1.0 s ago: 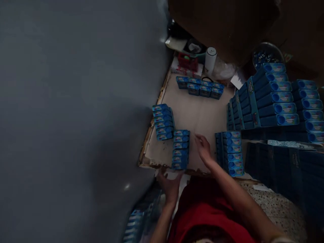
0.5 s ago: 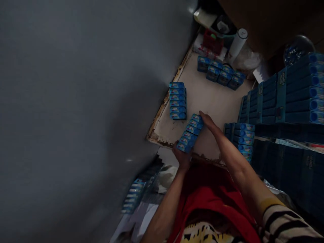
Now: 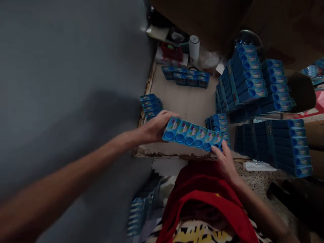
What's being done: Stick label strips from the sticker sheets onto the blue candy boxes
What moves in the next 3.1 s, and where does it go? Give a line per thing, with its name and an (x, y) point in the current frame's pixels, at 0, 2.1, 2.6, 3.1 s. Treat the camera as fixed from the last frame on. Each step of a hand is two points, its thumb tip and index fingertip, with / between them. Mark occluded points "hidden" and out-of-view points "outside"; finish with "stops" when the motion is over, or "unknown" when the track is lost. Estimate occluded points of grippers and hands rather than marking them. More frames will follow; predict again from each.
full tray of blue candy boxes: (195, 135) (224, 133) stops
full tray of blue candy boxes: (151, 107) (160, 139) (231, 128) (236, 124)
left hand: (172, 139)/(177, 120) (137, 157)/(141, 135) (220, 110)/(221, 93) (224, 100)/(232, 88)
right hand: (212, 146)/(211, 140) (192, 137)/(188, 140) (243, 160)/(242, 149) (267, 154)/(262, 155)

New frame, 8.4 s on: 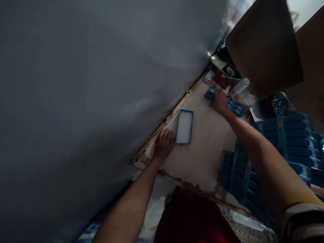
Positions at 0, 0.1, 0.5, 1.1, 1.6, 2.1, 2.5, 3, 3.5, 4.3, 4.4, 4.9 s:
pair of blue candy boxes: hidden (217, 103) (213, 107) (184, 114) (187, 116) (185, 116) (189, 114) stops
pair of blue candy boxes: (232, 107) (232, 107) (232, 107) (232, 107) (232, 107) (232, 107) (226, 108) (201, 132) (190, 124) stops
pair of blue candy boxes: (239, 111) (239, 111) (239, 111) (239, 111) (239, 111) (239, 111) (239, 111) (239, 111) (239, 111) (233, 114) (230, 116) (193, 142)
left hand: (173, 139)/(173, 132) (173, 140)/(173, 132) (172, 142)/(172, 134) (180, 147)/(180, 143) (176, 145)/(178, 145) (176, 145)/(178, 145) (179, 146)/(182, 142) unknown
right hand: (209, 106)/(213, 95) (215, 103)/(220, 90) (211, 110)/(214, 101) (190, 119)/(184, 109) (193, 122)/(190, 111) (187, 123)/(184, 108) (223, 106)/(229, 94) (206, 135)/(200, 122) (190, 132)/(185, 120) (231, 113)/(236, 108) (228, 115)/(234, 111) (196, 150)/(196, 139)

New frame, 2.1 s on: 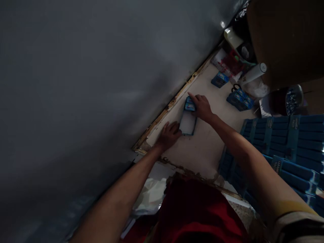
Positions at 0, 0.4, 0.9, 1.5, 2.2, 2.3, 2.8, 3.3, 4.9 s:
pair of blue candy boxes: (191, 105) (196, 104) stops
pair of blue candy boxes: (236, 99) (235, 99) (207, 123) (196, 114) (196, 117) (196, 117) (196, 117) (196, 117) (196, 114)
pair of blue candy boxes: (246, 103) (246, 103) (246, 103) (246, 103) (240, 106) (237, 108) (197, 132) (195, 125) (192, 121)
right hand: (193, 112)/(190, 95) (232, 97)/(241, 84) (213, 128)/(207, 114) (195, 123)/(190, 109) (239, 106)/(246, 100) (236, 108)/(243, 103) (200, 142)/(201, 131) (197, 133)/(197, 123) (194, 128)/(193, 113)

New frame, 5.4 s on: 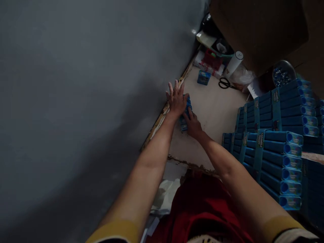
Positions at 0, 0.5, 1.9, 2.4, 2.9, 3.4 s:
shallow blue display tray with white inside: (186, 117) (182, 117) (183, 117) (183, 117) (184, 117) (190, 137)
pair of blue candy boxes: (187, 103) (186, 102) (186, 102) (186, 101) (187, 102) (198, 124)
pair of blue candy boxes: (188, 112) (186, 110) (187, 110) (187, 109) (188, 110) (195, 134)
pair of blue candy boxes: (186, 124) (185, 119) (185, 119) (184, 119) (185, 121) (189, 145)
left hand: (187, 94)/(182, 87) (187, 99)/(186, 94) (188, 100)/(187, 96) (188, 99)/(187, 95) (189, 99)/(187, 94) (201, 123)/(202, 117)
right hand: (185, 126)/(182, 111) (184, 126)/(183, 114) (186, 126)/(182, 113) (187, 127)/(182, 113) (187, 128)/(182, 113) (188, 152)/(190, 135)

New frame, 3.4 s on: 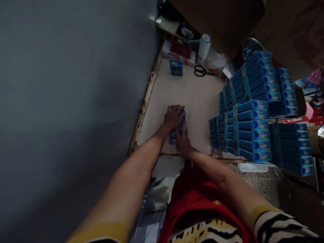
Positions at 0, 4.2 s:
right hand: (178, 143)/(175, 127) (277, 107)/(276, 106)

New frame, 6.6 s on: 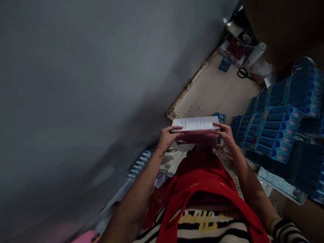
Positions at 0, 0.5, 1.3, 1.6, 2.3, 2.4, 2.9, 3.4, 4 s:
glossy white sticker sheet: (195, 130) (191, 139) (192, 142) (191, 131) (193, 120) (191, 119) (189, 120) (189, 117) (189, 113)
white label strip: hidden hidden hidden hidden hidden hidden hidden (208, 126) (215, 118)
left hand: (184, 134)/(182, 128) (182, 130)/(182, 130) (186, 130)/(182, 127) (178, 117)/(175, 118) (175, 111)/(177, 112) (174, 111)/(176, 112) (175, 115)/(174, 116) unknown
right hand: (213, 132)/(212, 125) (204, 134)/(202, 129) (209, 131)/(213, 134) (212, 122)/(212, 125) (172, 115)/(171, 110) (173, 118)/(170, 112) (174, 120)/(175, 122) (209, 120)/(210, 124) (219, 116)/(218, 119)

